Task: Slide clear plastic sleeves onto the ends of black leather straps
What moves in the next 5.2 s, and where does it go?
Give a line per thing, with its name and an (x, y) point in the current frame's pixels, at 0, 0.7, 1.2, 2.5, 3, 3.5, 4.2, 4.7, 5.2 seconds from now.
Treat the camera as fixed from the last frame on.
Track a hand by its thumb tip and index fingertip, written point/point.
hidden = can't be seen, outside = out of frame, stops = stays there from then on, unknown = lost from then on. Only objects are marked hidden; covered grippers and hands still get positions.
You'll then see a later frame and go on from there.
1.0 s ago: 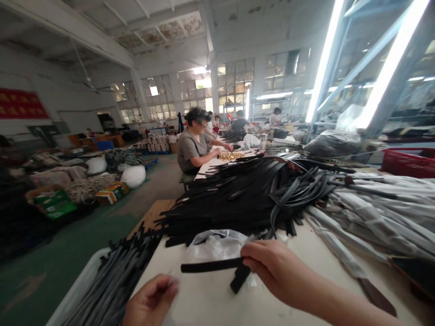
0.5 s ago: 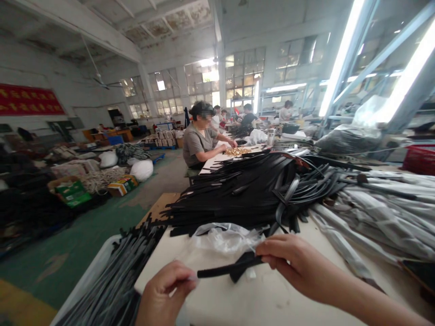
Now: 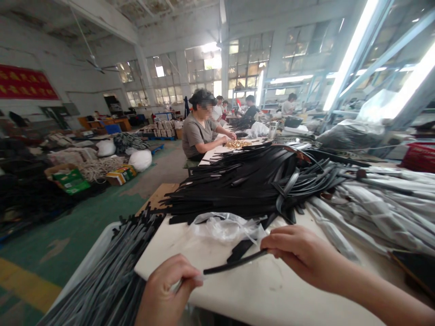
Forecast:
black leather strap: (253, 258) (258, 255) (261, 260) (258, 256) outside (181, 313) (149, 302) hidden hidden
clear plastic sleeve: (180, 286) (185, 285) (188, 286) outside outside outside outside hidden hidden
left hand: (198, 274)/(197, 286) (205, 277)/(209, 283) (209, 276)/(213, 286) (199, 325)/(206, 323) outside (164, 318)/(172, 319) (146, 303)/(154, 296) unknown
right hand: (274, 247)/(262, 253) (279, 249)/(266, 254) (277, 252)/(271, 261) (221, 325)/(235, 316) outside (187, 311)/(202, 304) (155, 309)/outside (173, 304)/(177, 314) (257, 259)/(246, 255)

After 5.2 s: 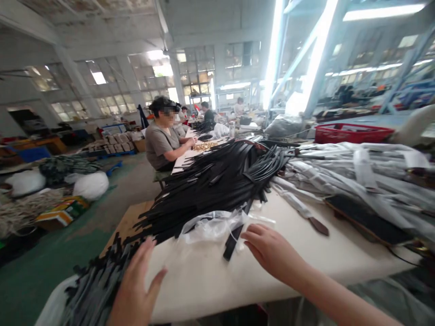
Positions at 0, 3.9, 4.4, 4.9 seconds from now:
black leather strap: hidden (244, 274) (255, 264) (281, 265)
right hand: (249, 243)/(240, 244) (214, 239)/(219, 240) (233, 217)/(233, 227) (290, 269)/(284, 289)

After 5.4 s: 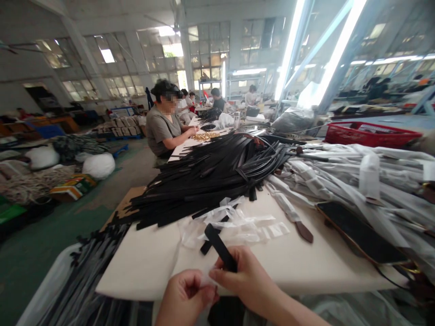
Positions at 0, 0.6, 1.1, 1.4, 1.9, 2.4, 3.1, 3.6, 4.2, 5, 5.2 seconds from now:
black leather strap: (226, 255) (231, 267) (235, 285) (235, 292) (236, 294) (235, 304) outside outside (198, 286) (177, 290) (172, 293)
clear plastic sleeve: (207, 283) (193, 293) (200, 295) (202, 293) (204, 294) (211, 308) outside outside (181, 290) (163, 296) (148, 305)
left hand: (216, 287)/(212, 290) (203, 278)/(197, 259) (209, 298)/(200, 273) (211, 296)/(203, 272) (210, 295)/(206, 269) (208, 324)/(222, 294) outside/(209, 300) outside/(192, 305) (191, 313)/(177, 266) (174, 316)/(171, 270) outside/(155, 272)
right hand: (211, 274)/(217, 275) (240, 276)/(232, 285) (252, 292)/(270, 313) (254, 299)/(271, 319) (255, 303)/(271, 320) (256, 312)/outside outside outside (219, 281)/(224, 296) (195, 287)/(202, 301) (206, 283)/(211, 295)

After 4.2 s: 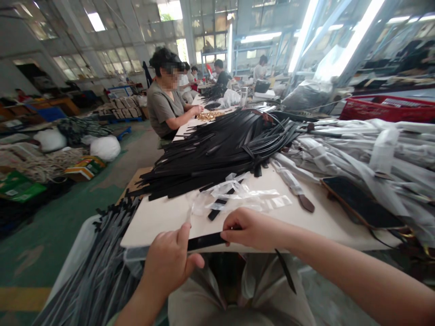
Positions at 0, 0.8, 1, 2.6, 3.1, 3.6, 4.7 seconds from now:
black leather strap: (207, 241) (190, 242) (186, 244) (152, 298) hidden hidden hidden
clear plastic sleeve: (192, 244) (178, 247) (165, 253) (126, 248) hidden hidden hidden
left hand: (202, 259)/(188, 227) (189, 259)/(182, 229) (176, 269)/(169, 231) unknown
right hand: (225, 237)/(230, 248) (205, 240)/(212, 250) (215, 237)/(219, 245) (141, 244)/(147, 257) unknown

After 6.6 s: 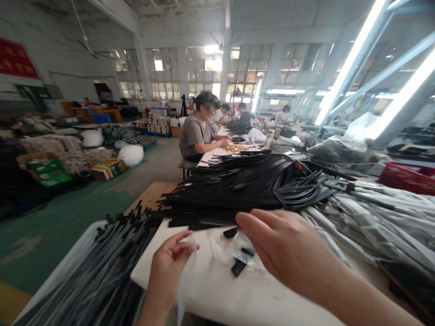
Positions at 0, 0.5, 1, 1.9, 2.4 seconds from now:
black leather strap: (231, 220) (278, 292) (265, 284) (278, 289) (326, 263)
clear plastic sleeve: (184, 276) (220, 278) (238, 284) (257, 311) (239, 294)
left hand: (195, 243)/(190, 234) (230, 276)/(222, 259) (243, 291)/(235, 265) (256, 307)/(247, 264) (242, 291)/(234, 270)
right hand: (251, 233)/(242, 238) (259, 310)/(254, 292) (253, 292)/(257, 300) (265, 314)/(275, 314) (307, 314)/outside

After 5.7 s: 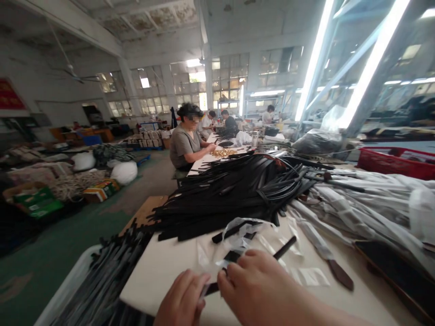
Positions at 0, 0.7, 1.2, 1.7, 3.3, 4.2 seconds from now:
black leather strap: (214, 288) (155, 286) hidden hidden hidden hidden
clear plastic sleeve: hidden hidden hidden (238, 229) (176, 289) (167, 325)
right hand: (223, 289)/(228, 289) (220, 263)/(214, 250) unknown

